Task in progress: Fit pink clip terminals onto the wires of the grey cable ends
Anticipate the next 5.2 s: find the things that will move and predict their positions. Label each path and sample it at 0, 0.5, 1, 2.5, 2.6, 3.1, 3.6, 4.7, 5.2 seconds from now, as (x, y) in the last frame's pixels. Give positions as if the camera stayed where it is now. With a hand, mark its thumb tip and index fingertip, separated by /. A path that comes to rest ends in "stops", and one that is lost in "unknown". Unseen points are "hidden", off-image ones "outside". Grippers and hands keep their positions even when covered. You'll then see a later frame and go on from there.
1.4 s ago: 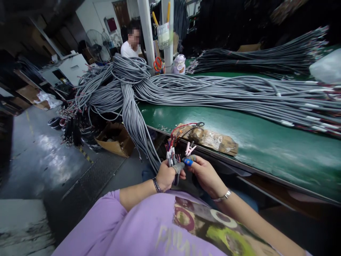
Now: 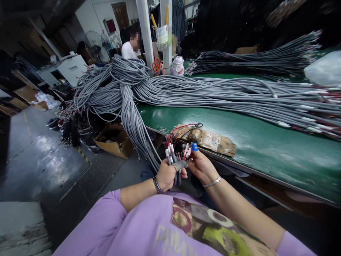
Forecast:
left hand: (188, 160)/(185, 166) (186, 164)/(182, 169) (186, 167)/(183, 173) (184, 160)/(183, 165) (185, 159)/(184, 165) (186, 160)/(184, 166) (182, 162)/(179, 167) (183, 160)/(180, 166) (186, 167)/(182, 174)
right hand: (192, 143)/(187, 149) (190, 161)/(185, 165) (185, 165)/(186, 169) (192, 148)/(187, 156) (191, 148)/(189, 156) (195, 142)/(187, 148) (194, 150)/(185, 155) (196, 150)/(186, 156) (183, 163)/(185, 167)

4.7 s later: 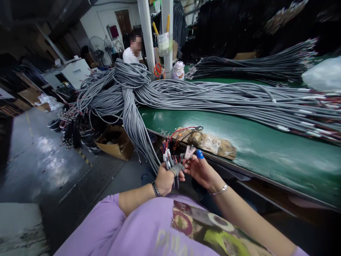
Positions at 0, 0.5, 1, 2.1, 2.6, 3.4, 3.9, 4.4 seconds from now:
bunch of grey cable ends: (169, 160) (172, 164) (169, 158) (170, 161) (174, 169) (154, 159) (166, 165) (175, 169)
left hand: (183, 163)/(181, 168) (186, 169)/(183, 176) (185, 161)/(182, 168) (183, 165)/(185, 170) (188, 181)/(186, 178) (169, 162)/(172, 162) (181, 170)/(180, 173) (189, 179)/(186, 179)
right hand: (196, 152)/(186, 159) (184, 165)/(186, 170) (191, 149)/(189, 157) (200, 156)/(194, 161) (181, 176)/(179, 171) (181, 177)/(182, 178) (179, 182)/(177, 182) (181, 171)/(184, 172)

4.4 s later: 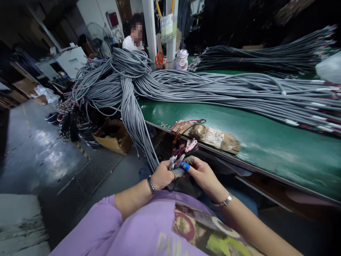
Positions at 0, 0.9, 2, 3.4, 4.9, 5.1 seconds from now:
bunch of grey cable ends: (175, 162) (168, 158) (175, 148) (175, 150) (172, 152) (169, 153)
left hand: (189, 173)/(185, 173) (182, 161)/(179, 166) (187, 158)/(185, 160) (189, 157)/(185, 162) (187, 158)/(184, 163) (185, 159)/(182, 164)
right hand: (181, 164)/(184, 166) (183, 168)/(187, 170) (194, 138)/(189, 148) (194, 139)/(187, 146) (198, 140)/(189, 144) (196, 140)/(189, 144)

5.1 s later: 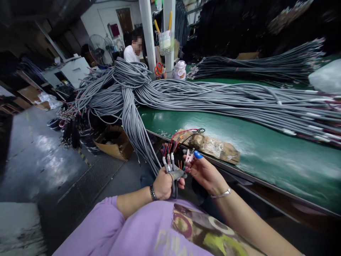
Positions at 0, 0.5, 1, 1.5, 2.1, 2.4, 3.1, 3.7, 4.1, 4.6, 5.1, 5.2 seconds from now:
bunch of grey cable ends: (169, 164) (171, 162) (170, 163) (179, 173) (173, 168) (170, 166) (167, 163) (173, 160) (174, 159) (172, 163) (173, 161) (174, 161)
left hand: (185, 170)/(182, 174) (186, 167)/(183, 171) (185, 168)/(182, 173) (194, 181)/(188, 182) (187, 173)/(183, 180) (184, 170)/(180, 175) (182, 168)/(179, 172) (188, 166)/(185, 171) stops
right hand: (195, 151)/(189, 154) (196, 151)/(184, 155) (202, 153)/(185, 158) (185, 172)/(186, 177) (182, 172)/(184, 174) (184, 171)/(187, 173) (196, 161)/(191, 167) (194, 149)/(185, 155) (195, 149)/(186, 156) (193, 151)/(188, 155) (198, 150)/(185, 155) (197, 150)/(186, 155)

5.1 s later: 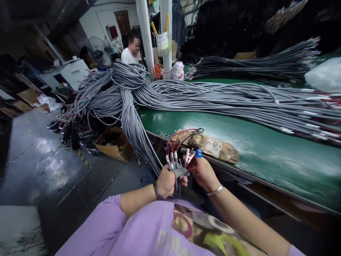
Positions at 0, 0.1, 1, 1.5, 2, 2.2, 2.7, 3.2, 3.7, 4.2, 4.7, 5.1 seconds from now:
bunch of grey cable ends: (173, 161) (173, 161) (173, 164) (171, 162) (173, 162) (170, 163) (181, 171) (173, 165) (173, 169) (167, 166) (171, 167) (172, 168)
left hand: (188, 168)/(185, 173) (188, 168)/(185, 173) (188, 170)/(184, 174) (186, 167)/(182, 171) (187, 168)/(183, 171) (186, 168)/(182, 173) (195, 182)/(188, 184) (186, 170)/(185, 178) (187, 175)/(187, 178) (180, 168)/(180, 172) (184, 171)/(182, 176) (186, 172)/(183, 177)
right hand: (197, 150)/(185, 155) (196, 150)/(185, 155) (197, 148)/(187, 154) (193, 150)/(187, 157) (193, 151)/(187, 154) (195, 150)/(187, 156) (182, 173)/(181, 176) (187, 174)/(186, 173) (183, 168)/(188, 174) (183, 169)/(189, 174) (181, 169)/(186, 172) (181, 168)/(185, 172)

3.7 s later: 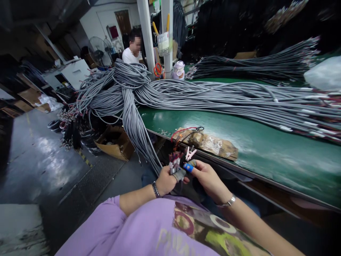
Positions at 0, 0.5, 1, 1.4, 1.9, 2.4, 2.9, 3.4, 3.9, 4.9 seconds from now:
bunch of grey cable ends: (174, 166) (168, 163) (172, 164) (173, 165) (169, 159) (171, 156) stops
left hand: (188, 171)/(187, 175) (181, 165)/(180, 169) (185, 168)/(183, 173) (186, 169)/(184, 174) (185, 163)/(183, 169) (188, 164)/(187, 168) stops
right hand: (184, 165)/(188, 170) (184, 166)/(190, 171) (182, 166)/(186, 169) (182, 165)/(186, 169) (196, 148)/(190, 156) (196, 147)/(183, 155) (194, 146)/(186, 153) (200, 145)/(188, 153) (193, 148)/(188, 153) (196, 148)/(185, 153)

